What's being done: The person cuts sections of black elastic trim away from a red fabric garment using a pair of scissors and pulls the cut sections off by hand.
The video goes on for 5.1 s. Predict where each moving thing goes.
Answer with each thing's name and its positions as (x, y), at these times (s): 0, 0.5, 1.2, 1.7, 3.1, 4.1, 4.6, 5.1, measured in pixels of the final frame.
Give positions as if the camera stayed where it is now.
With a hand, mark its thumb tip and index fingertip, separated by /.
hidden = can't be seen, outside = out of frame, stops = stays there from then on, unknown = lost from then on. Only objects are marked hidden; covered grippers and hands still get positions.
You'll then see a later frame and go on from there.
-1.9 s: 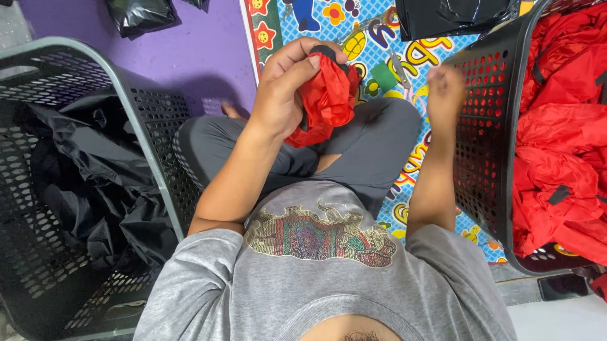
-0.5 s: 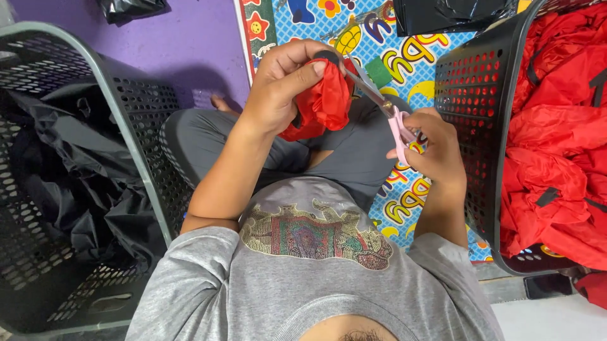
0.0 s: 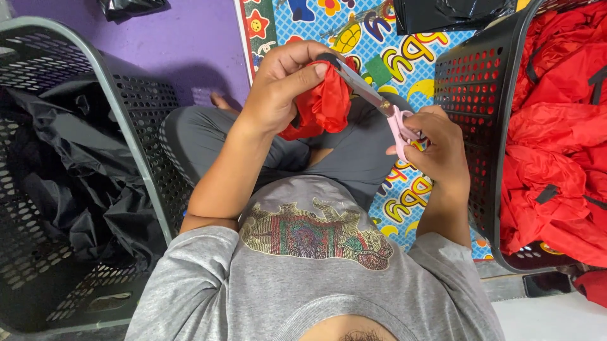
red fabric garment with black elastic trim: (322, 101) (323, 102) (324, 100) (324, 104) (324, 89) (325, 90) (328, 93) (341, 91)
pink-handled scissors: (386, 108) (387, 106) (398, 101) (388, 105) (400, 106) (406, 76) (399, 85) hidden
left hand: (323, 70)/(336, 64) (323, 71)/(336, 64) (327, 75)/(338, 70) (328, 76)/(341, 70) (335, 89)/(340, 74) (313, 95)/(334, 69) (313, 110)/(339, 72) (321, 85)/(329, 73)
right hand: (407, 151)/(405, 127) (404, 147)/(406, 126) (394, 154)/(414, 123) (395, 150)/(402, 128) (426, 144)/(431, 131) (412, 97)/(421, 88) (413, 88)/(416, 83) (367, 83)/(377, 79)

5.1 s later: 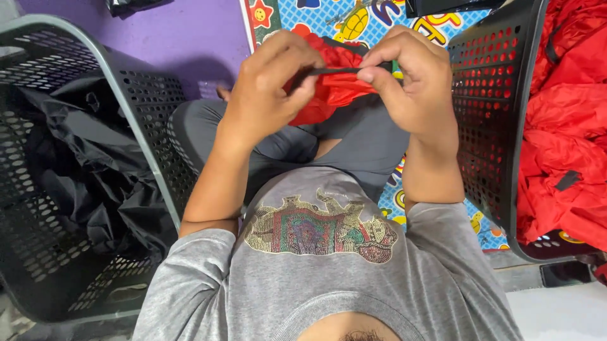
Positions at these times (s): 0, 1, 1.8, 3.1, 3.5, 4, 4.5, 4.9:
red fabric garment with black elastic trim: (332, 83) (335, 89) (313, 60) (320, 98) (329, 109) (331, 104) (338, 105) (316, 82)
left hand: (311, 78)/(318, 66) (288, 46)/(285, 55) (261, 56)/(251, 73) (304, 66)/(309, 76) (305, 87)/(311, 82) (277, 72)/(283, 66) (292, 85)/(286, 72) (278, 69)/(271, 66)
right hand: (359, 73)/(369, 68) (403, 68)/(415, 61) (442, 99)/(444, 109) (367, 70)/(368, 53) (348, 83)/(353, 75) (390, 67)/(391, 64) (391, 69)/(394, 64) (385, 83)/(390, 90)

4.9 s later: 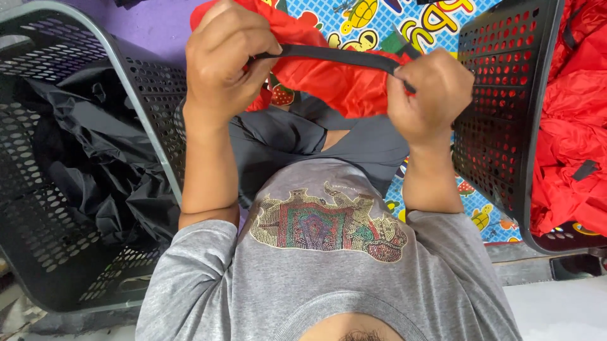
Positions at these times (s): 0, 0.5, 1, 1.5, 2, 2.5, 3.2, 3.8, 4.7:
red fabric garment with black elastic trim: (322, 66) (316, 50) (319, 54) (336, 87) (331, 99) (332, 92) (336, 99) (324, 89) (303, 42)
left hand: (282, 52)/(274, 49) (262, 35)/(258, 50) (266, 40)/(264, 46) (297, 50)/(297, 44) (306, 60)/(304, 58) (298, 60)/(306, 68) (291, 57)/(294, 66) (314, 79)/(327, 60) (268, 40)/(250, 7)
right hand: (397, 67)/(402, 75) (422, 67)/(416, 87) (425, 76)/(426, 94) (385, 68)/(383, 52) (376, 83)/(349, 51) (363, 61)/(368, 55) (392, 49)/(387, 51) (336, 81)/(347, 52) (375, 64)/(374, 74)

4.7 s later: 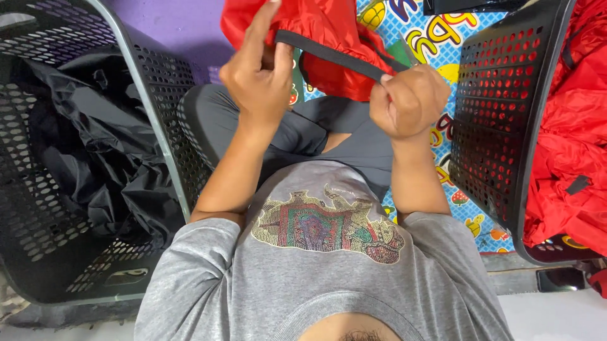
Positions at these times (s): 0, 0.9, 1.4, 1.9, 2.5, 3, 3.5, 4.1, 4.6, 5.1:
red fabric garment with black elastic trim: (318, 43) (315, 50) (311, 36) (319, 47) (293, 38) (294, 41) (317, 46) (328, 51) (327, 52) (319, 50)
pink-handled scissors: hidden hidden hidden hidden hidden hidden hidden (418, 61) (422, 64) (464, 36)
left hand: (282, 39)/(267, 4) (292, 39)/(294, 20) (318, 63)/(309, 21) (315, 52)/(317, 56) (322, 50)/(321, 42) (315, 49)/(315, 43) (328, 55)/(330, 62) (305, 56)/(309, 46) (311, 63)/(300, 50) (309, 57)/(299, 46)
right hand: (386, 69)/(386, 79) (350, 75)/(358, 59) (341, 57)/(341, 49) (343, 68)/(339, 58) (342, 54)/(344, 50) (339, 55)/(340, 50) (346, 55)/(350, 54) (441, 90)/(441, 83) (433, 87)/(435, 89) (452, 78)/(459, 66)

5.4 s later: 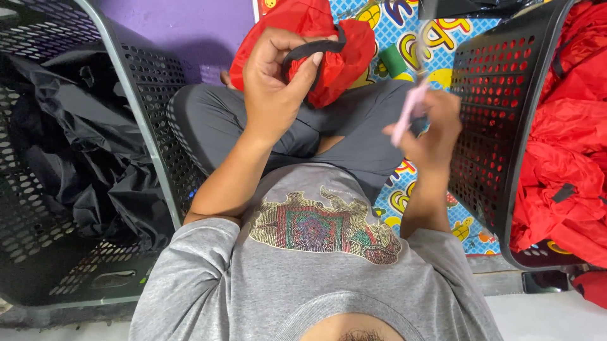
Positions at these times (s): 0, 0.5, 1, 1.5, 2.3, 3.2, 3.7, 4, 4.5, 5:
red fabric garment with black elastic trim: (315, 49) (302, 45) (304, 48) (322, 59) (317, 63) (323, 68) (320, 65) (319, 66) (318, 64) (298, 53)
pink-handled scissors: (420, 78) (368, 95) (370, 93) (387, 94) (440, 61) (384, 32) (370, 36) (412, 30) (429, 25) (372, 92)
left hand: (318, 62)/(304, 52) (317, 68)/(308, 59) (319, 70)/(310, 63) (317, 66)/(306, 53) (322, 65)/(318, 61) (327, 77)/(322, 53) (324, 78)/(314, 48) (321, 75)/(312, 48) (317, 69)/(314, 52) (304, 53)/(298, 40)
right hand: (385, 128)/(416, 101) (364, 139)/(383, 120) (372, 129)/(389, 121) (374, 133)/(400, 117) (382, 102)/(408, 82) (353, 51)/(367, 34) (341, 59)/(353, 49) (356, 53)/(383, 32) (381, 40)/(406, 21) (368, 142)/(389, 125)

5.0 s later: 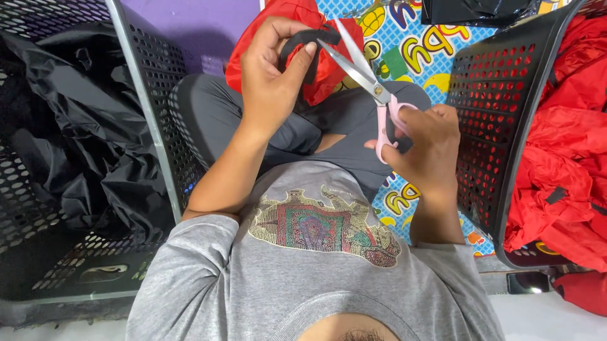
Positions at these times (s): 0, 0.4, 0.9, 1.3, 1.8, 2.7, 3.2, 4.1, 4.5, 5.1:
pink-handled scissors: (378, 92) (374, 90) (374, 84) (375, 83) (371, 83) (385, 82) (383, 83) (402, 82) (383, 86) (380, 89)
left hand: (313, 50)/(309, 36) (315, 55)/(313, 38) (314, 58)/(312, 39) (317, 57)/(316, 41) (322, 63)/(323, 48) (317, 61)/(318, 45) (316, 64)/(318, 45) (298, 51)/(303, 35) (303, 50)/(300, 45) (282, 38)/(302, 36)
right hand: (370, 143)/(393, 126) (373, 136)/(393, 123) (376, 123)/(399, 124) (376, 122)/(392, 118) (367, 127)/(392, 115) (369, 129)/(400, 111) (387, 114)/(411, 115) (384, 130)/(413, 122) (382, 125)/(407, 112) (376, 127)/(401, 122)

